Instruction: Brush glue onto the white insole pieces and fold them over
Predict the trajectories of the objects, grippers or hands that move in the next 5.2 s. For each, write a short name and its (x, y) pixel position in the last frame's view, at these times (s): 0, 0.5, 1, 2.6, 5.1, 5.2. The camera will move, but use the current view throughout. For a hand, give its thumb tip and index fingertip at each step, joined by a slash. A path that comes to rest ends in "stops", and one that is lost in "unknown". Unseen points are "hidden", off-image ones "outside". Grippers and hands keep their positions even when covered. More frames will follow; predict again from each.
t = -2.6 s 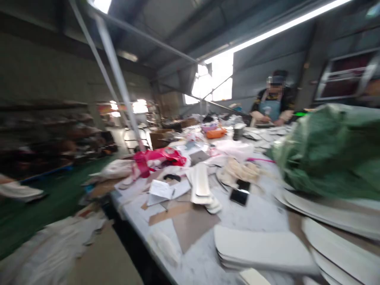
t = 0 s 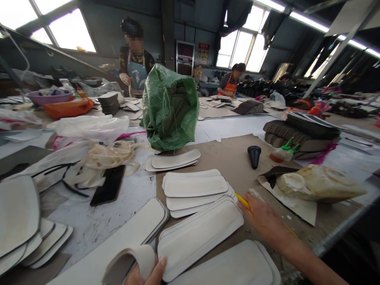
yellow-handled glue brush: (245, 203) (242, 211) hidden hidden hidden hidden
bunch of white fabric strips: hidden hidden (122, 272) outside hidden hidden
white insole piece: (201, 237) (202, 236) (195, 239) (222, 275) hidden hidden
single white fabric strip: (201, 237) (202, 236) (196, 239) (222, 272) hidden hidden
right hand: (240, 202)/(240, 206) (240, 210)/(237, 215) unknown

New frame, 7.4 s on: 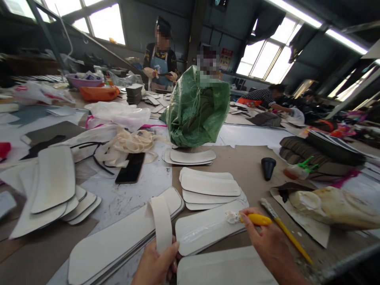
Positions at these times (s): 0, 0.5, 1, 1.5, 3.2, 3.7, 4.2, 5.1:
yellow-handled glue brush: (251, 219) (244, 225) (264, 224) (232, 228) hidden hidden (256, 222) (234, 223)
bunch of white fabric strips: (163, 225) (163, 226) (163, 227) (163, 228) hidden hidden (143, 248) (145, 232)
single white fabric strip: hidden hidden hidden hidden hidden hidden (250, 233) (232, 239)
right hand: (243, 215)/(242, 216) (241, 218)/(237, 221) (255, 221)/(251, 214) (227, 223)/(223, 223) unknown

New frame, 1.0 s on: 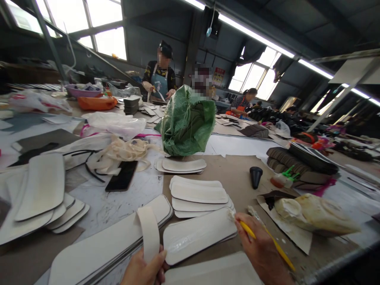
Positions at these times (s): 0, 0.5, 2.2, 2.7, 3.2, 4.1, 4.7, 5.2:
yellow-handled glue brush: (245, 227) (214, 231) hidden hidden (235, 224) (215, 225) (180, 217) (177, 219)
bunch of white fabric strips: (150, 233) (150, 234) hidden hidden (128, 252) (132, 237) (134, 230) (137, 227)
white insole piece: (199, 235) (199, 235) hidden hidden (197, 231) (196, 227) stops
single white fabric strip: hidden hidden hidden hidden (230, 234) (213, 241) (211, 242) (202, 234)
right hand: (237, 225)/(234, 219) (210, 226)/(208, 228) unknown

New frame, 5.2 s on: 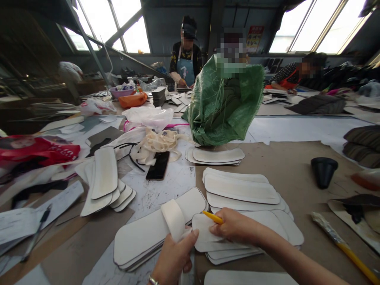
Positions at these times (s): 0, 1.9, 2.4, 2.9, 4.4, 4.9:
yellow-handled glue brush: (215, 219) (304, 230) (327, 251) (356, 282) outside outside
white insole piece: (239, 230) (235, 243) (242, 250) (247, 265) outside outside
single white fabric strip: (249, 244) (235, 243) (242, 251) (247, 266) outside outside
right hand: (214, 230)/(218, 237) (295, 229)/(296, 233) (303, 248)/(295, 252) (324, 268)/(319, 278) outside outside

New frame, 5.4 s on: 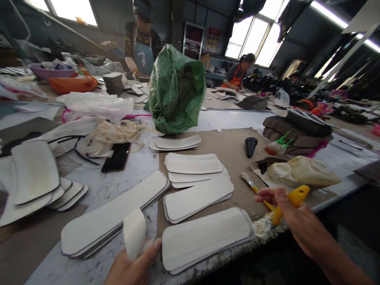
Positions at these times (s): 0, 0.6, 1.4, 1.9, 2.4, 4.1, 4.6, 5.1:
yellow-handled glue brush: (281, 211) (200, 195) (231, 184) (209, 213) (195, 212) (254, 222) (252, 222) (251, 226)
bunch of white fabric strips: (135, 233) (150, 199) (147, 199) (146, 199) (146, 200) (141, 228) (145, 227) (148, 226)
white insole piece: (198, 197) (198, 197) (194, 199) (194, 199) (194, 196) (202, 243) stops
left hand: (161, 235)/(156, 248) (172, 208)/(168, 218) (170, 210)/(159, 229) (170, 210)/(160, 230) (169, 210)/(163, 229) (170, 237)/(163, 247) unknown
right hand: (275, 190)/(259, 195) (195, 187)/(197, 191) (226, 182)/(226, 184) (204, 207)/(199, 205) (190, 213)/(185, 211) (245, 224)/(245, 227) (242, 220)/(237, 222) (242, 222)/(244, 235)

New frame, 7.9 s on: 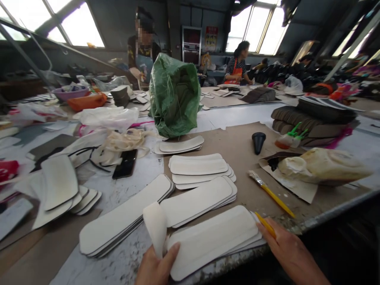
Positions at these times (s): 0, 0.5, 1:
yellow-handled glue brush: (267, 226) (268, 223) (264, 198)
bunch of white fabric strips: (156, 226) (141, 231) (150, 204)
left hand: (178, 241)/(175, 252) (164, 234)/(163, 239) (170, 213)/(167, 218)
right hand: (259, 224)/(259, 228) (259, 222)/(263, 227) (249, 186)/(241, 194)

